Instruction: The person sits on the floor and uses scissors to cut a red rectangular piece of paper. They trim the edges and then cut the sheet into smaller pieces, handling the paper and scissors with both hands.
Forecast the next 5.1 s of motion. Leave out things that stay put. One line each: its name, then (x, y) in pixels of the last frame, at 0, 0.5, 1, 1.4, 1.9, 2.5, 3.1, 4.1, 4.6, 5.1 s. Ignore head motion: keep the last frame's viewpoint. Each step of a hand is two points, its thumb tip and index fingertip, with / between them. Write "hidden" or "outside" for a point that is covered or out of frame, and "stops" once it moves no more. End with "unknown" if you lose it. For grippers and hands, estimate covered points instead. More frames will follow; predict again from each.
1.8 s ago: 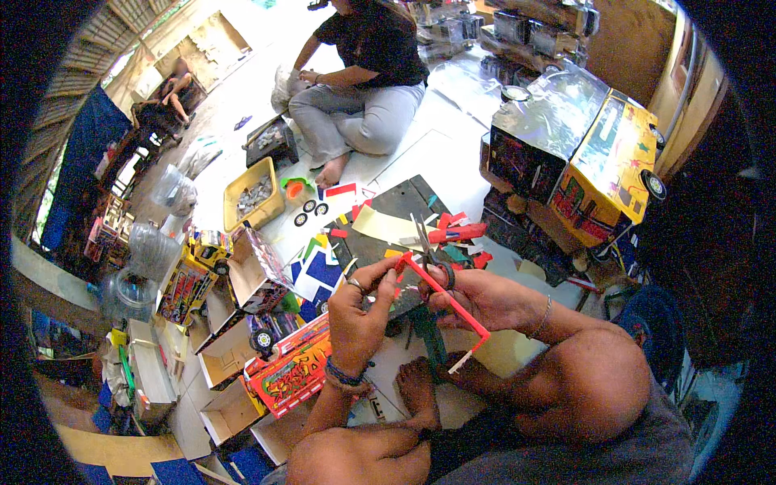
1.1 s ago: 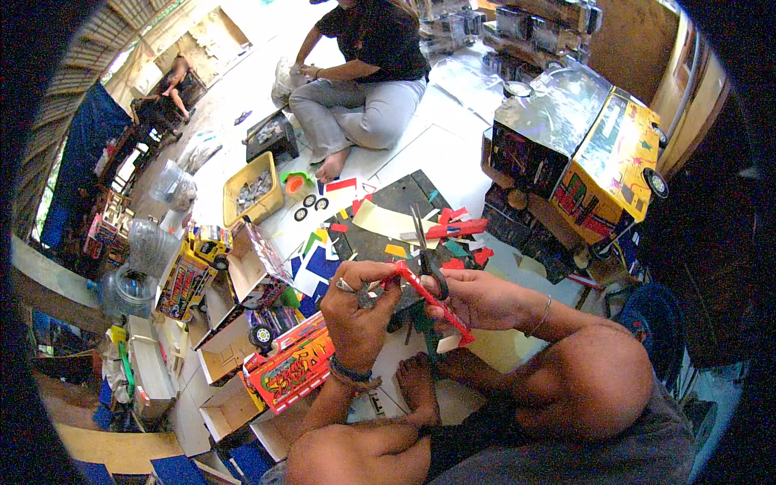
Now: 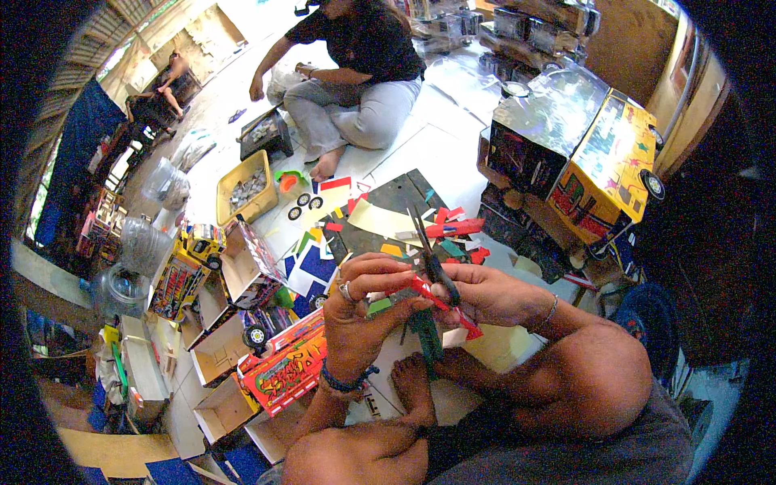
black-handled scissors: (430, 256) (436, 247) (445, 262) (424, 297) (422, 296) (415, 287) (415, 282) (426, 263) (418, 268) (408, 288)
red U-shaped toy truck part lettered BISMILLAH: (441, 304) (444, 291) (410, 289) (388, 290) (385, 284) (384, 275) (393, 277) (400, 279) (408, 291) (401, 283)
left hand: (421, 303)/(405, 277) (408, 279)/(390, 254) (393, 294)/(380, 275) (381, 295)/(368, 278) (374, 288)/(365, 270) (372, 285)/(363, 271) (374, 281)/(362, 266) (374, 277)/(363, 263) (375, 288)/(363, 269) (384, 287)/(370, 275)
right hand: (433, 285)/(411, 287) (441, 266)/(423, 282) (445, 286)/(431, 260) (439, 322)/(434, 277) (440, 320)/(438, 282) (440, 317)/(447, 284) (442, 309)/(451, 284) (444, 302)/(439, 268) (425, 306)/(407, 284) (431, 310)/(419, 277)

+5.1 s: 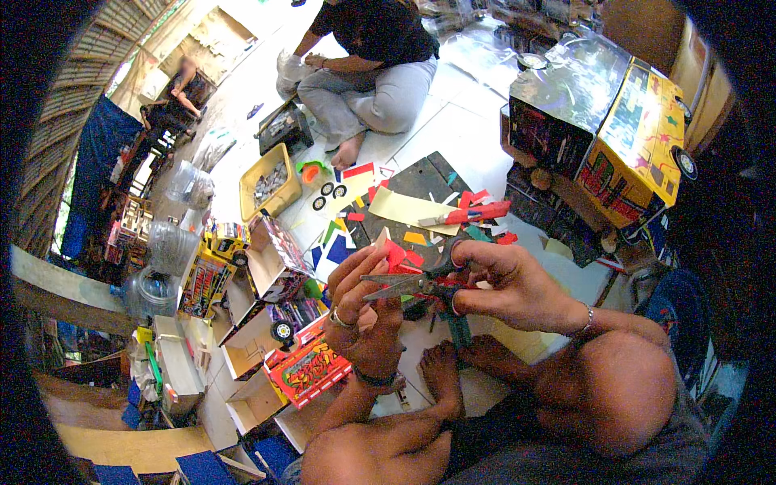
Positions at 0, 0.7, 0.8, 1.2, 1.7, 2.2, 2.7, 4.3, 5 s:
black-handled scissors: (426, 284) (425, 276) (428, 273) (434, 271) (485, 243) (485, 235) (475, 245) (488, 294) (450, 276)
red U-shaped toy truck part lettered BISMILLAH: (418, 279) (415, 280) (415, 280) (412, 261) (439, 265) (455, 284) (450, 267) (471, 301) (438, 278)
left hand: (400, 284)/(384, 273) (401, 285)/(384, 271) (393, 286)/(382, 271) (379, 270)/(364, 230) (426, 280)/(390, 233) (444, 294)/(422, 243) (420, 275)/(385, 228) (450, 337)/(455, 310) (433, 291)/(393, 241)
right hand: (450, 307)/(438, 271) (449, 301)/(440, 274) (449, 298)/(440, 271) (458, 286)/(450, 259) (471, 261)/(464, 223) (462, 274)/(453, 243) (473, 269)/(460, 228) (497, 294)/(495, 264) (477, 287)/(476, 257)

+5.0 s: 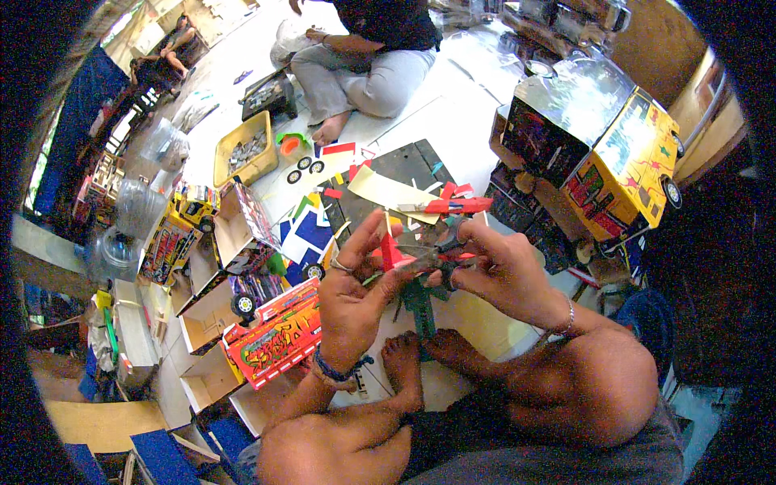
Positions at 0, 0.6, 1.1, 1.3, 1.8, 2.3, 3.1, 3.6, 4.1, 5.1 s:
black-handled scissors: (430, 259) (444, 286) (441, 304) (441, 304) (448, 304) (467, 223) (436, 214) (432, 239) (450, 224) (436, 250)
red U-shaped toy truck part lettered BISMILLAH: (418, 259) (411, 282) (409, 297) (411, 301) (420, 302) (434, 290) (441, 319) (436, 321) (434, 306) (424, 300)
left hand: (413, 272)/(376, 215) (385, 288)/(378, 242) (394, 311)/(389, 261) (396, 311)/(392, 262) (395, 305)/(392, 257) (408, 291)/(404, 241) (430, 279)/(424, 244) (436, 281)/(430, 250) (427, 272)/(424, 239) (427, 258)/(423, 233)
right hand: (456, 274)/(460, 243) (474, 320)/(470, 293) (473, 330)/(484, 304) (476, 325)/(489, 301) (483, 330)/(491, 304) (458, 255)/(455, 203) (457, 247)/(467, 203) (456, 261)/(468, 212) (467, 243)/(482, 199) (459, 255)/(474, 214)

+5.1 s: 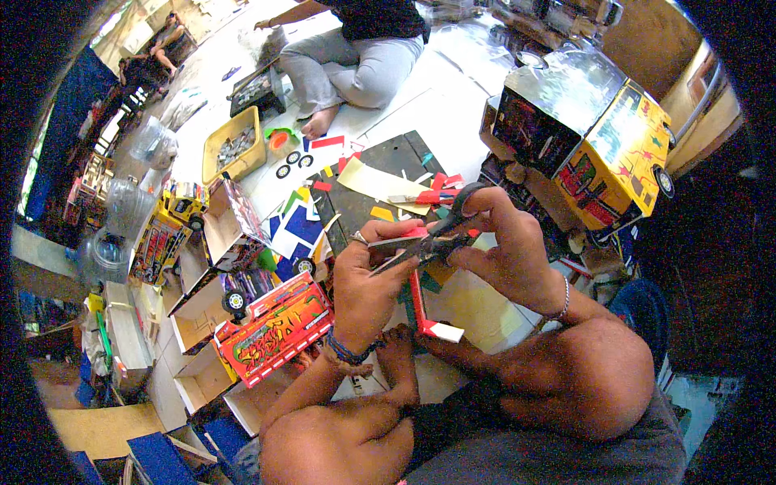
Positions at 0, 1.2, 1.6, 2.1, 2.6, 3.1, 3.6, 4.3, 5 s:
black-handled scissors: (428, 244) (469, 196) (465, 195) (462, 189) (464, 185) (442, 225) (427, 227) stops
red U-shaped toy truck part lettered BISMILLAH: (417, 295) (434, 290) (441, 292) (434, 265) (439, 263) (423, 243) (416, 236) stops
left hand: (419, 252)/(414, 227) (425, 240)/(418, 209) (426, 250)/(424, 217) (433, 249)/(422, 213) (433, 249)/(420, 214) (402, 240)/(385, 212) (399, 243)/(382, 217) (390, 242)/(374, 220) (392, 244)/(374, 221)
right hand: (452, 249)/(466, 206) (466, 226)/(481, 179) (463, 229)/(477, 182) (459, 228)/(476, 184) (461, 223)/(474, 183) (445, 260)/(452, 208) (441, 265)/(456, 221) (439, 262)/(458, 220) (445, 252)/(456, 211)

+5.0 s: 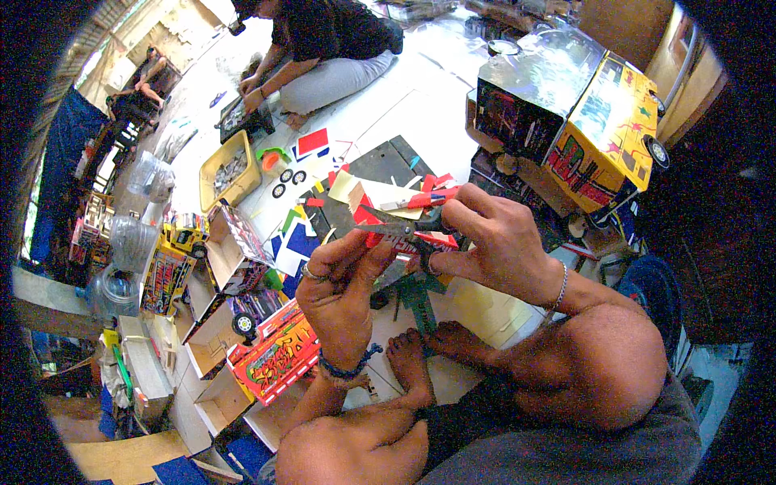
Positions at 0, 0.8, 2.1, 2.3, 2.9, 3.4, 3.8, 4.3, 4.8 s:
black-handled scissors: (412, 232) (412, 229) (465, 203) (496, 225) (492, 317) (474, 309) hidden hidden hidden
red U-shaped toy truck part lettered BISMILLAH: (400, 244) (401, 244) (404, 274) (391, 278) (355, 269) (368, 278) (380, 256) stops
left hand: (381, 254)/(360, 234) (378, 252)/(360, 234) (351, 238)/(350, 228) (335, 239)/(332, 228) (306, 236)/(308, 222) (348, 233)/(356, 226) (359, 213)/(356, 204) (317, 163)/(311, 159) (329, 156)/(309, 143)
right hand: (436, 255)/(442, 214) (441, 249)/(434, 210) (462, 212)/(465, 186) (496, 237)/(506, 228) (496, 319)/(501, 318) (476, 316)/(472, 310) (484, 313)/(482, 311) (489, 325)/(489, 315) (500, 337)/(498, 328)

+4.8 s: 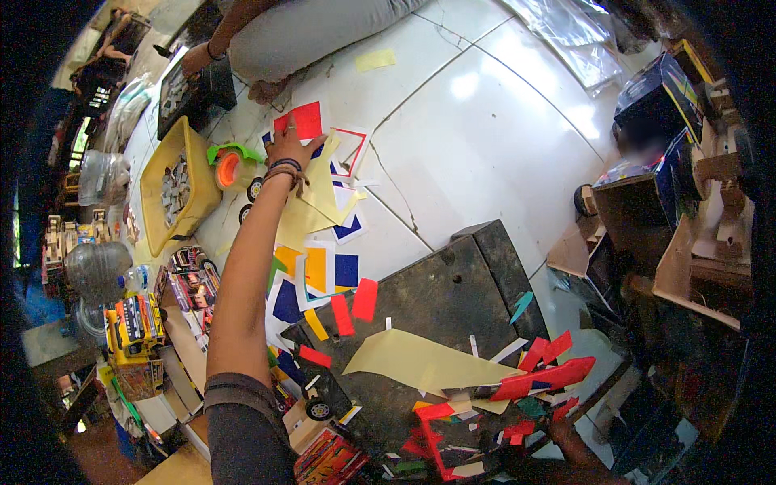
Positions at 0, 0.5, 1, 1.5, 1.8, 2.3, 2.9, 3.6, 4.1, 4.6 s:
black-handled scissors: hidden (536, 412) (536, 412) (536, 412) (536, 412) (533, 401) (546, 440) (494, 465) stops
red U-shaped toy truck part lettered BISMILLAH: (433, 445) (433, 445) (431, 441) (462, 422) (464, 363) stops
red rectangle sheet on white backing paper: (299, 121) (291, 121) (262, 233) (319, 446) (407, 453) (408, 452) (380, 463) outside outside outside
left hand: (324, 140)/(292, 117) (285, 143)/(272, 124) (244, 307)/(195, 215) (280, 447)/(245, 418) (375, 446)/(358, 420) (385, 458)/(355, 425) (391, 472)/(378, 451) outside/(423, 468) outside/(435, 468) outside/(435, 474)
right hand: (529, 413)/(530, 400) (545, 382)/(549, 372) (465, 472)/(467, 457) (464, 447)/(468, 433) (496, 381)/(494, 369) (537, 414)/(545, 399) (550, 456)/(547, 443) outside/(494, 467) stops

